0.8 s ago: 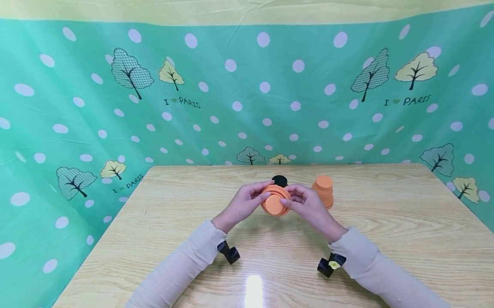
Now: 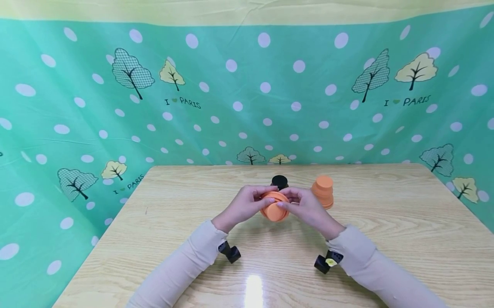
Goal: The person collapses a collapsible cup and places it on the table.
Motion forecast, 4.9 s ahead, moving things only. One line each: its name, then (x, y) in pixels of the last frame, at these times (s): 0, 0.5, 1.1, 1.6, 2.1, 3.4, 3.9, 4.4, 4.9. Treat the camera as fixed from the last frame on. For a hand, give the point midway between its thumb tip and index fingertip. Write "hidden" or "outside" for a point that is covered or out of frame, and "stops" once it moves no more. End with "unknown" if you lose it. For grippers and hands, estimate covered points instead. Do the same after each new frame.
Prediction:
orange collapsible cup: (275, 207) (277, 200) (278, 196) (276, 198) (277, 204) (279, 196) (279, 203) (280, 202) (280, 195)
left hand: (275, 195) (271, 188) (271, 189) (272, 189) (277, 194) (273, 187) (278, 196) (277, 191) (274, 185)
right hand: (274, 201) (279, 195) (282, 191) (279, 194) (275, 200) (282, 191) (278, 198) (279, 198) (283, 190)

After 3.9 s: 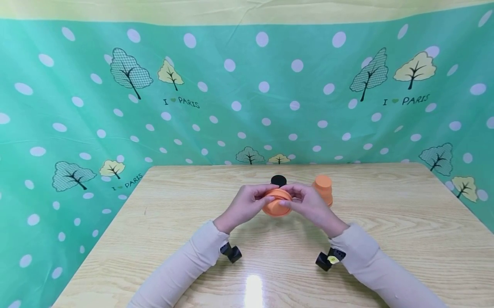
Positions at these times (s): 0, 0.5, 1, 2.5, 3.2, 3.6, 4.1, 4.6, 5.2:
orange collapsible cup: (277, 203) (277, 202) (278, 194) (279, 198) (278, 199) (277, 195) stops
left hand: (276, 195) (275, 190) (271, 184) (271, 189) (271, 195) (269, 195) (269, 197) (269, 188) (270, 186)
right hand: (276, 198) (277, 197) (281, 190) (280, 193) (278, 195) (278, 189) (279, 186) (281, 182) (280, 186)

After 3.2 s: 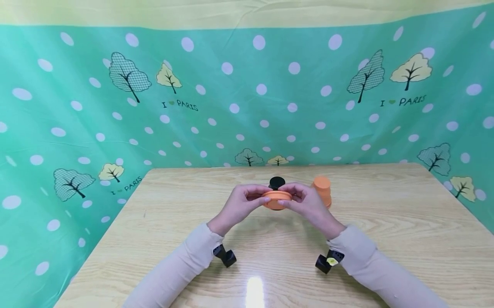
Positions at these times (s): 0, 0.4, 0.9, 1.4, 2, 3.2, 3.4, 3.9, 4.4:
orange collapsible cup: (276, 200) (275, 196) (273, 197) (277, 192) (275, 195) (244, 194) (239, 195) (234, 198) (234, 199)
black collapsible cup: (277, 183) (277, 183) (277, 183) (277, 183) (277, 183) (277, 183) (277, 183) (274, 197) (274, 194)
left hand: (269, 196) (268, 196) (268, 198) (267, 189) (269, 188) (243, 191) (238, 191) (233, 195) (232, 196)
right hand: (276, 197) (276, 191) (277, 188) (280, 184) (278, 188) (281, 186) (280, 187) (280, 190) (280, 193)

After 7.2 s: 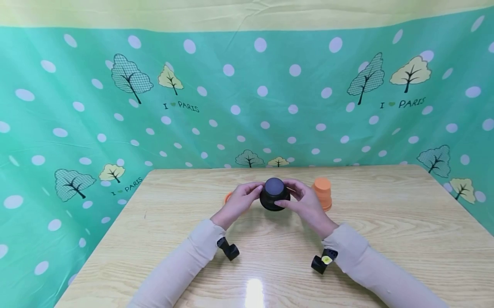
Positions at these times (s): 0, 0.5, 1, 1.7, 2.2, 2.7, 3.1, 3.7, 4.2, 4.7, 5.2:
black collapsible cup: (274, 194) (273, 197) (272, 197) (274, 200) (276, 203) (276, 205) (275, 207) (275, 205) (276, 199) (279, 195) (276, 193)
left hand: (263, 186) (263, 187) (261, 188) (262, 188) (265, 189) (268, 191) (270, 195) (269, 194) (268, 187) stops
right hand: (276, 193) (273, 196) (271, 198) (283, 185) (279, 184) (275, 190) (275, 192) (275, 192) (278, 187) (282, 184) (281, 183)

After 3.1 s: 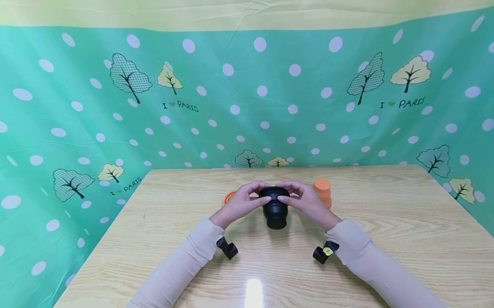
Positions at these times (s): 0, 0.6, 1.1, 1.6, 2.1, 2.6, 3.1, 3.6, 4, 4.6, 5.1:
black collapsible cup: (275, 207) (274, 205) (276, 199) (279, 195) (276, 193) (272, 198) (273, 203) (274, 201) (276, 195) stops
left hand: (269, 195) (269, 194) (267, 187) (267, 185) (266, 184) (265, 185) (270, 188) (267, 185) stops
right hand: (274, 192) (274, 192) (277, 187) (281, 184) (280, 183) (277, 188) (271, 192) (273, 190) (279, 182) stops

